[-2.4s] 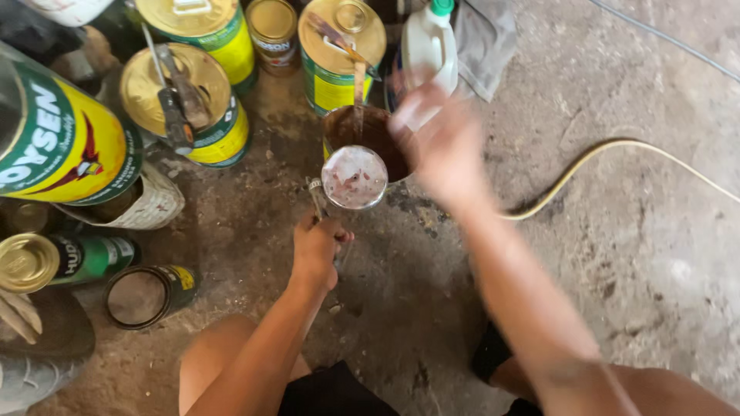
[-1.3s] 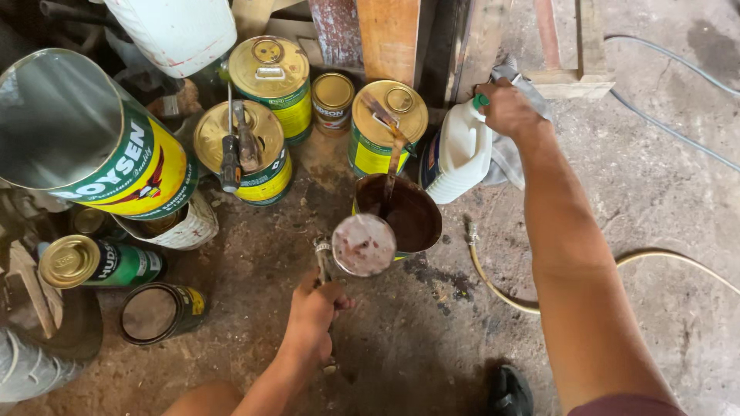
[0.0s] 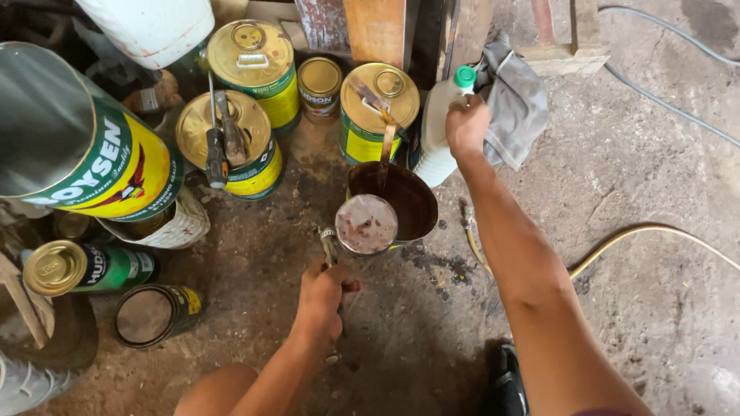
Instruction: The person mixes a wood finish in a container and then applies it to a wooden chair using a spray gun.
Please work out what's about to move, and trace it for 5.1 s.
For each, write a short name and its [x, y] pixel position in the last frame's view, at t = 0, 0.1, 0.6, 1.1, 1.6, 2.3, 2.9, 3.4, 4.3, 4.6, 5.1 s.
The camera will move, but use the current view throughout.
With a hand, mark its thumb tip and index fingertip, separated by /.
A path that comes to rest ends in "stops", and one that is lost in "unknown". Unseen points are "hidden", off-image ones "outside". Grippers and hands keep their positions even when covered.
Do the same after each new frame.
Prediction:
metal spray gun with cup: [354, 237] [357, 235] [359, 222] [352, 223] [356, 208] [496, 243] hidden hidden hidden hidden hidden
white plastic jug with green cap: [441, 127] [438, 126] [427, 139] [412, 146] [404, 149] [404, 149] [404, 149] hidden hidden hidden hidden
long yellowish air hose: [636, 229] [636, 229] [636, 229] [636, 229] [636, 229] outside hidden hidden hidden hidden hidden
left hand: [344, 267]/[345, 266] [346, 266]/[349, 263] [351, 253]/[360, 248] [350, 255]/[356, 250] [358, 236]/[364, 238] [503, 283]/[501, 268] unknown
right hand: [458, 102]/[463, 95] [457, 106]/[462, 99] [450, 104]/[433, 79] [421, 108]/[419, 87] [414, 113]/[435, 89] [571, 318]/[592, 295] unknown

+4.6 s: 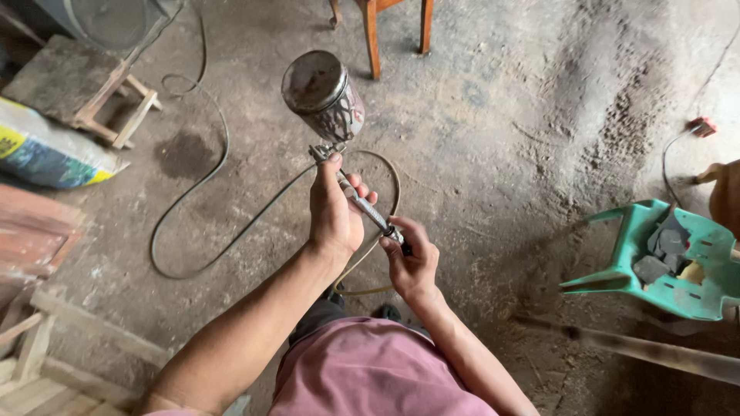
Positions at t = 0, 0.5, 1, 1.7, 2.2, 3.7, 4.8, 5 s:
metal spray gun with cup: [332, 132] [319, 52] [310, 12] [358, 60] outside outside outside outside
long yellowish air hose: [394, 176] [344, 74] [331, 103] [235, 6] outside outside outside outside
left hand: [336, 156]/[344, 167] [319, 77]/[330, 87] [315, 36]/[325, 52] [343, 90]/[351, 109] [369, 122]/[385, 124] [466, 92]/[462, 94] outside outside
right hand: [382, 239]/[395, 221] [367, 163]/[378, 155] [359, 129]/[378, 115] [339, 123]/[349, 108] [369, 42]/[363, 66] outside outside outside

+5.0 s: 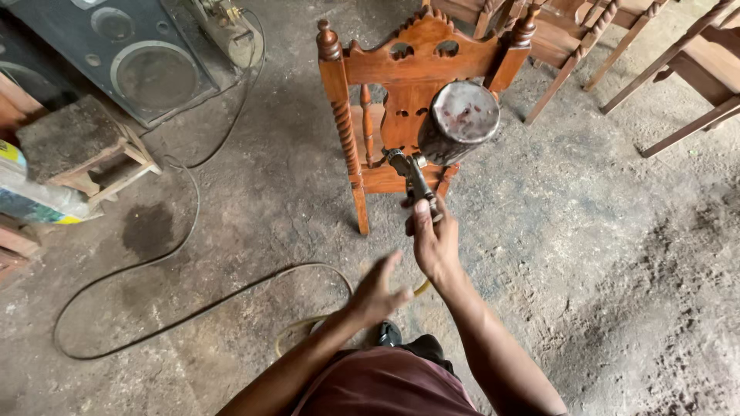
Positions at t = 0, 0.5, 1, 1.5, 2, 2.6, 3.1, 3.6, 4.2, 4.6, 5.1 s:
metal spray gun with cup: [437, 148] [576, 159] [470, 158] [520, 179] [382, 214] [400, 171] [361, 212] [363, 253] [387, 257] [402, 256] [393, 260]
long yellowish air hose: [338, 273] [358, 313] [218, 233] [259, 205] [276, 209] [181, 284] [222, 336] [248, 322] [269, 335] [275, 298] [290, 294]
left hand: [413, 288]/[397, 248] [333, 320]/[332, 319] [306, 255]/[296, 257] [368, 243]/[370, 234] [373, 267]/[397, 251] [264, 286]/[256, 282] [291, 325]/[290, 326] [325, 312]/[325, 311] [338, 311]/[339, 309] [343, 290]/[344, 291] [371, 290]/[370, 296]
right hand: [419, 202]/[410, 196] [539, 192]/[523, 191] [447, 224]/[443, 217] [481, 231]/[478, 223] [388, 279]/[383, 249] [382, 241]/[371, 215] [355, 243]/[367, 231] [361, 272]/[369, 262] [387, 282]/[391, 272] [396, 286]/[399, 268] [393, 283]/[397, 276]

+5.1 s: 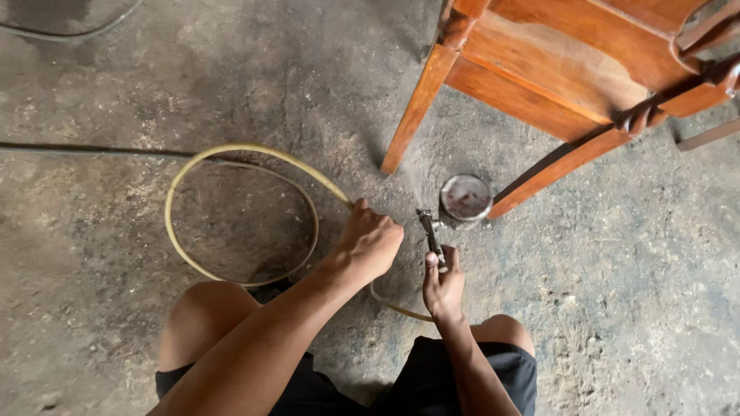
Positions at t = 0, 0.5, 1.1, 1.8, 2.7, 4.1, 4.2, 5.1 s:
metal spray gun with cup: [451, 215] [454, 214] [535, 218] [526, 180] [649, 87] [577, 194] [602, 216] [652, 293]
long yellowish air hose: [225, 148] [239, 154] [240, 120] [261, 115] [286, 124] [320, 135] [321, 136] [328, 147]
left hand: [384, 242]/[377, 250] [382, 245]/[376, 251] [363, 217]/[364, 211] [368, 210]/[373, 206] [405, 212]/[419, 202] [404, 232]/[417, 226] [407, 233]/[415, 233] [411, 253]/[410, 251]
right hand: [431, 253]/[437, 249] [434, 247]/[438, 251] [486, 253]/[483, 249] [476, 227]/[474, 228] [635, 105]/[593, 144] [536, 234]/[519, 240] [555, 238]/[539, 253] [582, 324]/[568, 306]

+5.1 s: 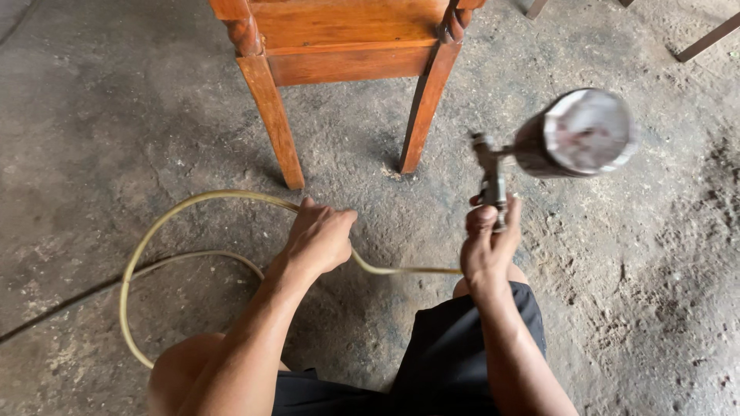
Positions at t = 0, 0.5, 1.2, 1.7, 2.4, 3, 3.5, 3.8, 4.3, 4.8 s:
metal spray gun with cup: [530, 153] [478, 185] [479, 202] [444, 200] [467, 160] [484, 171] [488, 169] [482, 146] [489, 136] [482, 132]
long yellowish air hose: [208, 195] [242, 215] [225, 255] [232, 245] [190, 214] stops
carved orange-brown wooden chair: [347, 32] [347, 32] [347, 32] [347, 32] outside outside outside outside outside outside
left hand: [345, 236]/[344, 235] [380, 254]/[377, 260] [369, 278]/[360, 279] [371, 268]/[366, 261] [316, 79]/[312, 64] [324, 57]/[325, 50] [248, 39]/[256, 34] [234, 74]/[237, 73] [355, 41]/[347, 27] [338, 81]/[335, 64]
right hand: [492, 211]/[485, 201] [460, 219]/[470, 223] [461, 234]/[462, 229] [436, 230]/[442, 229] [460, 200]/[427, 212] [466, 208]/[443, 214] [478, 213]/[456, 213] [478, 191]/[458, 198] [485, 170]/[463, 183] [477, 165]/[456, 178]

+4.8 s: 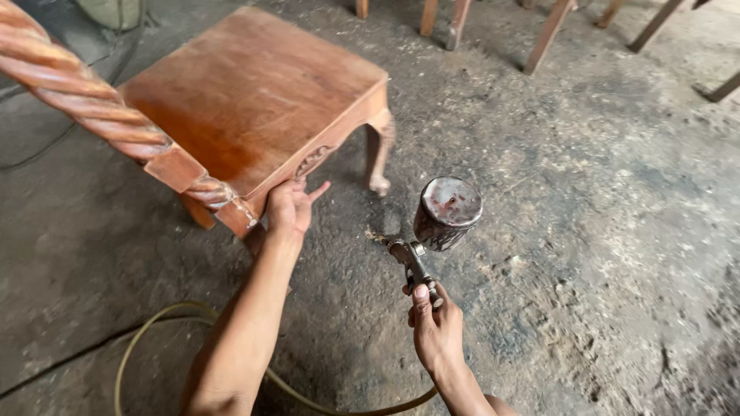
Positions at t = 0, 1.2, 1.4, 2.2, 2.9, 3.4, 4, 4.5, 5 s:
metal spray gun with cup: [430, 238] [345, 224] [307, 278] [313, 292] [291, 291] [301, 294] [296, 261] [292, 278] [290, 307]
long yellowish air hose: [173, 307] [193, 415] outside outside outside outside outside outside [143, 411]
carved orange-brown wooden chair: [243, 116] [182, 200] stops
left hand: [298, 181]/[294, 165] outside outside outside outside outside [209, 411]/[218, 397] [206, 409]/[214, 398] [232, 401]/[232, 396]
right hand: [419, 283]/[409, 287] [353, 284]/[344, 278] [320, 324]/[320, 286] [329, 317]/[327, 285] [317, 318]/[320, 291] [322, 326]/[324, 296] [319, 317]/[330, 287] [304, 329]/[318, 291] [312, 339]/[328, 317]

